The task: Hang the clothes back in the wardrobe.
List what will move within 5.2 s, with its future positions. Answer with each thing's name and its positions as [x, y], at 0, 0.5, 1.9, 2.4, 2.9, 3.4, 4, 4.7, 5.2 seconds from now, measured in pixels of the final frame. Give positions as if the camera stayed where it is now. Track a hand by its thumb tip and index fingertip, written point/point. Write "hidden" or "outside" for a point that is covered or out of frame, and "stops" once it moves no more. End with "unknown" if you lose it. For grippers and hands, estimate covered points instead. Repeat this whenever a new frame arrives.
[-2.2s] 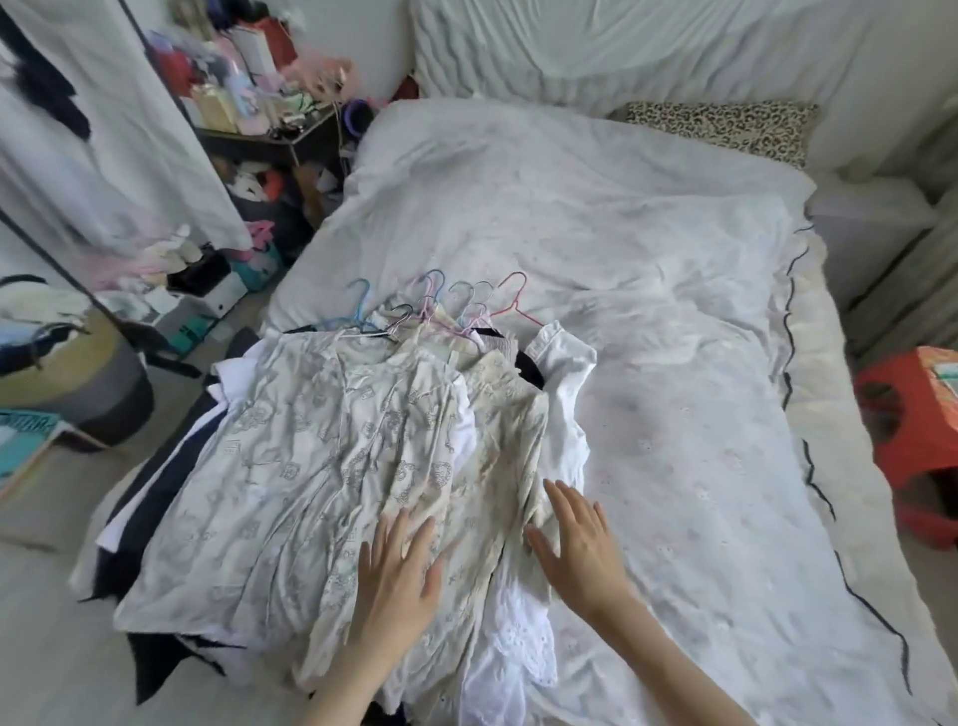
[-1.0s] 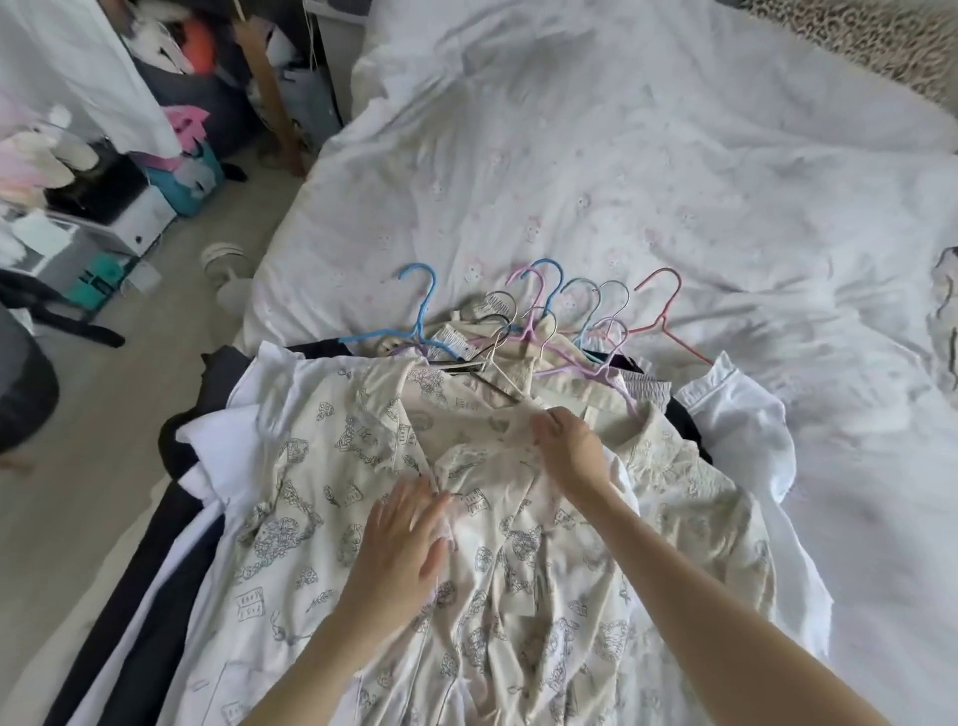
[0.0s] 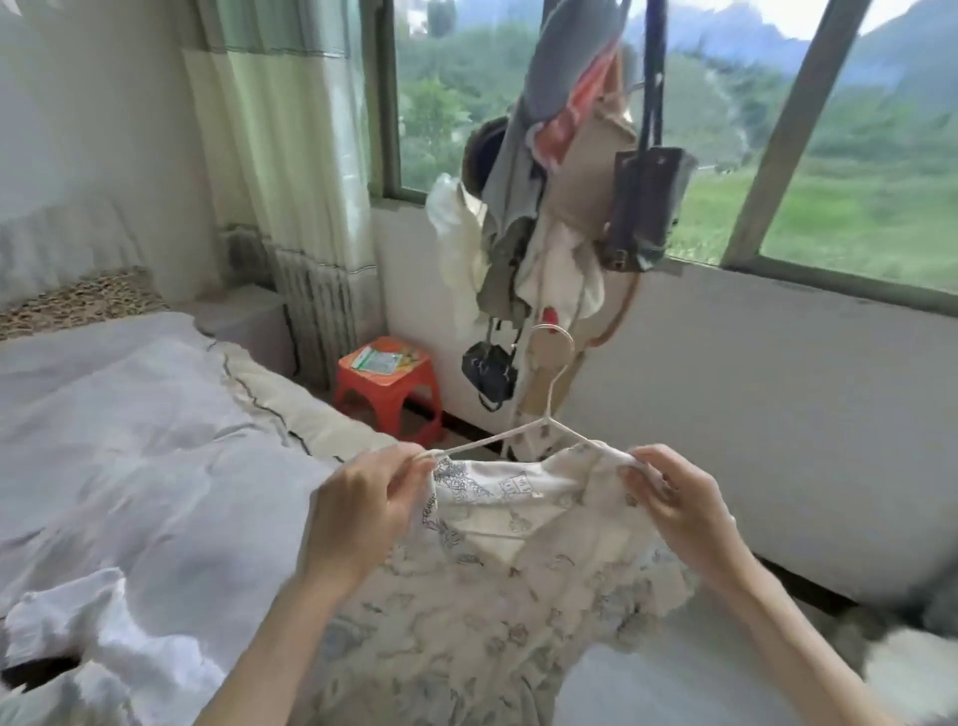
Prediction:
cream pajama shirt with grey print: [479, 599] [868, 578] hidden hidden hidden hidden hidden hidden hidden
left hand: [429, 460]/[425, 459] [878, 447]/[829, 454] unknown
right hand: [624, 462]/[617, 467] outside unknown

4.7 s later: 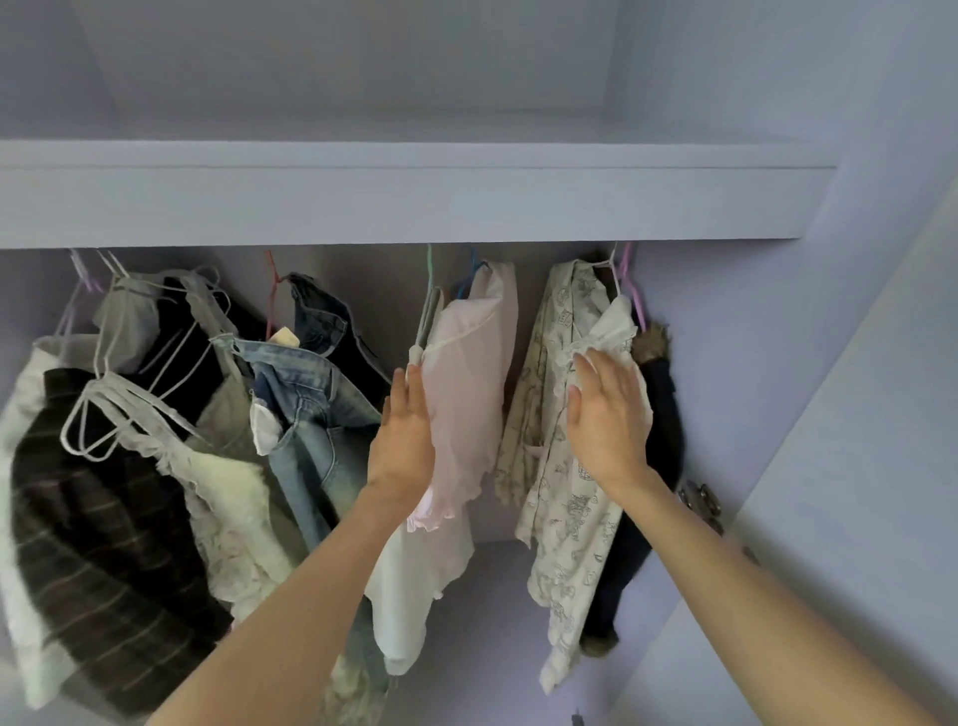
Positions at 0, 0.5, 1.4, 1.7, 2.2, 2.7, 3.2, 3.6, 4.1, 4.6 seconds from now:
cream pajama shirt with grey print: [569, 472] [582, 435] stops
pale pink top: [464, 397] [455, 401] [479, 451] stops
white top with dark lettering: [412, 569] [435, 577] [439, 457] stops
left hand: [399, 434]/[405, 359] [408, 434]/[406, 380] outside unknown
right hand: [577, 386]/[579, 359] [436, 369]/[422, 353] outside unknown

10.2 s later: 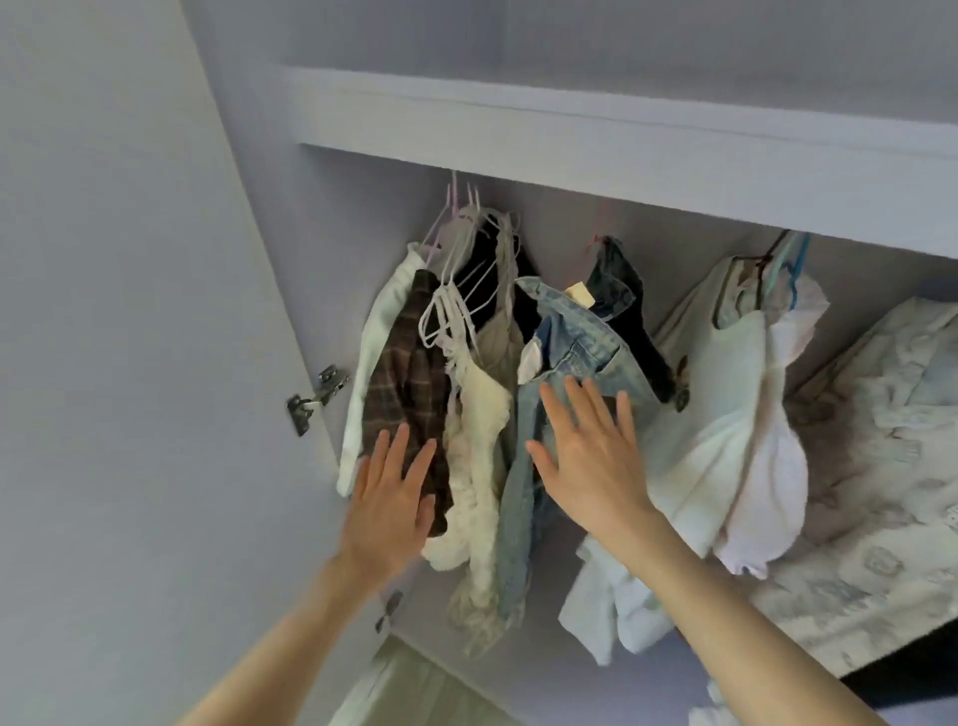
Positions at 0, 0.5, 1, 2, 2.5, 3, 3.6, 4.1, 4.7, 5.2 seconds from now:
left hand: [423, 516]/[428, 453] outside unknown
right hand: [531, 439]/[550, 395] outside/[104, 644] unknown

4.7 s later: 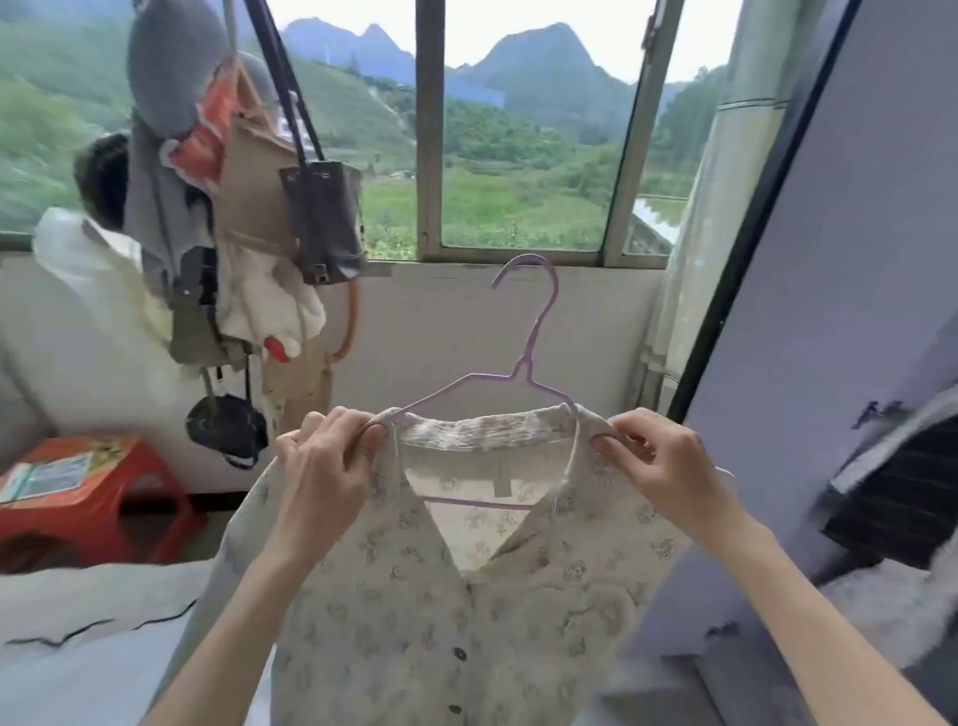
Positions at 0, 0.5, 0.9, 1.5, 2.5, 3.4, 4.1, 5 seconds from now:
cream floral blouse with lace collar: [464, 606] [769, 628] outside outside outside outside hidden hidden
left hand: [378, 424]/[382, 440] [759, 452]/[753, 468] outside/[953, 531] outside outside outside [771, 534]/[762, 488] outside
right hand: [593, 443]/[597, 446] outside outside outside outside outside [875, 525]/[873, 511] outside

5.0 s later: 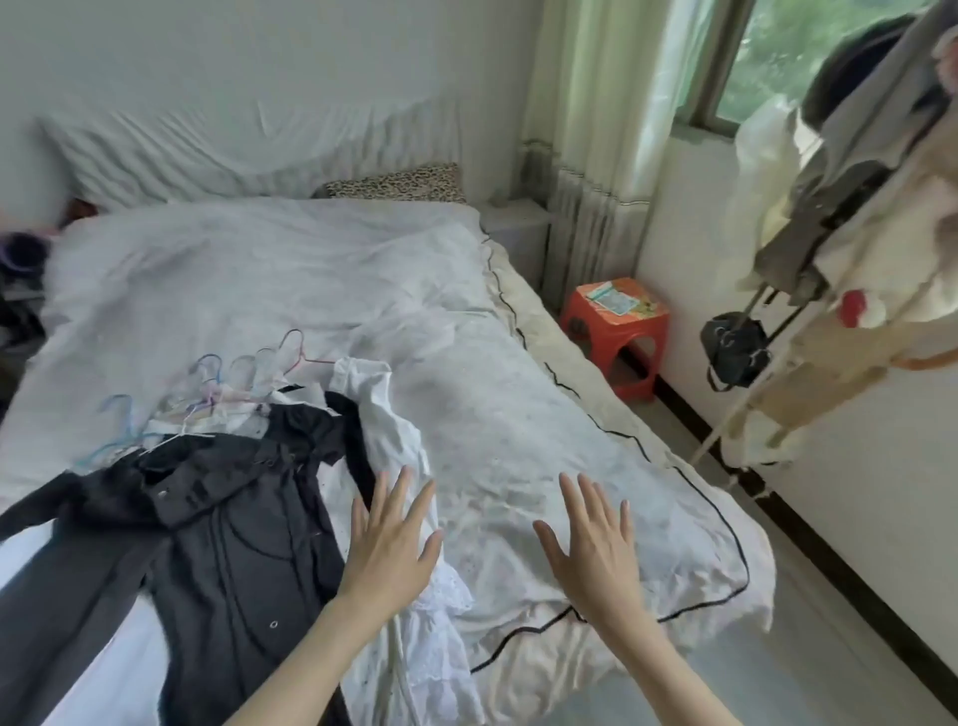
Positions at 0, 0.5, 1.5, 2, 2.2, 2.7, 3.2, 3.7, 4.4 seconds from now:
black trousers on hanger: [195, 546] [195, 546] [195, 546] [151, 553] [149, 519] [315, 479] [763, 552] outside hidden
left hand: [440, 532]/[431, 471] [324, 560]/[296, 529] [165, 579]/[157, 574] [138, 557]/[138, 561] [113, 497]/[105, 485] [281, 359]/[297, 355] [798, 352]/[783, 356] outside unknown
right hand: [542, 504]/[562, 494] [402, 473]/[416, 466] [227, 446]/[239, 432] [206, 428]/[220, 431] [209, 401]/[224, 400] [410, 373]/[423, 385] outside unknown

